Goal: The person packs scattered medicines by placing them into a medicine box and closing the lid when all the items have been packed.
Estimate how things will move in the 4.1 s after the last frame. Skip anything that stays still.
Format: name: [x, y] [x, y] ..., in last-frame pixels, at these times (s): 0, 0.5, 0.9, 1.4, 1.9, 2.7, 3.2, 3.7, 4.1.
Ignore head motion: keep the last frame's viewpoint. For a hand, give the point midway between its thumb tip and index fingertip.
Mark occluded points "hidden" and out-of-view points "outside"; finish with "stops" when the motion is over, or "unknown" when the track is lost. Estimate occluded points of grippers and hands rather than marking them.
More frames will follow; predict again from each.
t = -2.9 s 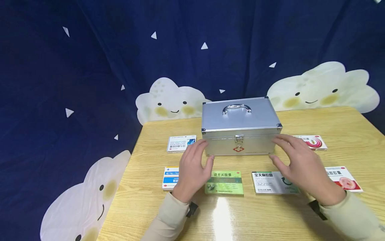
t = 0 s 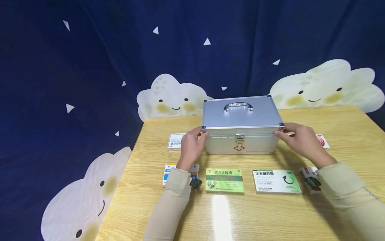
silver medicine box lid: [241, 114] [241, 114] [241, 113] [241, 110] [241, 107] [242, 105] [242, 104] [243, 102] [243, 99]
left hand: [209, 133] [209, 133] [208, 130] [208, 125] [205, 119] [205, 114] [204, 113] [204, 110] [203, 107]
right hand: [277, 131] [278, 132] [278, 130] [279, 124] [280, 114] [280, 113] [280, 110] [282, 107] [282, 104]

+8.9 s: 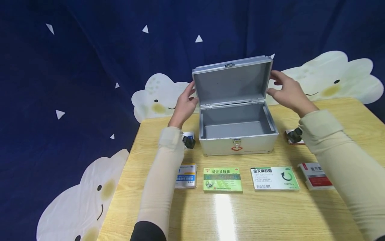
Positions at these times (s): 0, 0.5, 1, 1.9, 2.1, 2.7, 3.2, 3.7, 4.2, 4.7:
left hand: [197, 89] [199, 89] [195, 93] [198, 109] [201, 113] [202, 124] [207, 129] stops
right hand: [270, 79] [269, 79] [276, 76] [301, 97] [306, 103] [311, 125] [310, 132] [312, 137] stops

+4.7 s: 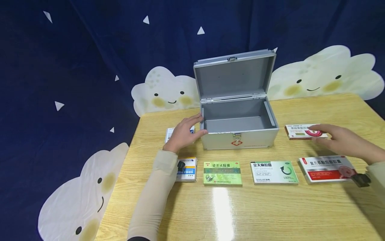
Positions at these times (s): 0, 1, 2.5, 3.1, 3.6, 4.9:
white medicine carton with pink swirl: [306, 131] [306, 131] [304, 132] [304, 132] [303, 131] [303, 123]
right hand: [312, 134] [306, 127] [292, 135] [291, 136] [290, 135] [291, 125]

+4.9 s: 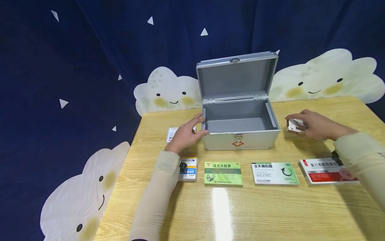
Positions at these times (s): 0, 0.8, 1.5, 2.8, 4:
white medicine carton with pink swirl: [304, 125] [301, 113] [295, 108] [265, 103] [246, 103]
right hand: [292, 127] [288, 116] [283, 110] [256, 105] [237, 105]

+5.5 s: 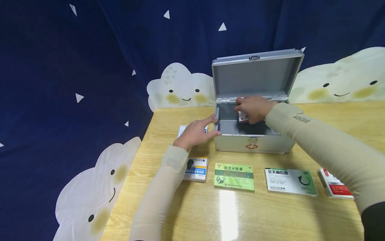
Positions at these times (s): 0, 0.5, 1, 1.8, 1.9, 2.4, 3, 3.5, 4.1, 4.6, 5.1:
white medicine carton with pink swirl: [252, 115] [256, 118] [259, 119] [261, 121] [260, 121] [261, 122] [261, 122] [263, 125] stops
right hand: [245, 118] [249, 119] [252, 121] [254, 123] [254, 124] [254, 123] [254, 124] [254, 124] [256, 116] [261, 108] [277, 107]

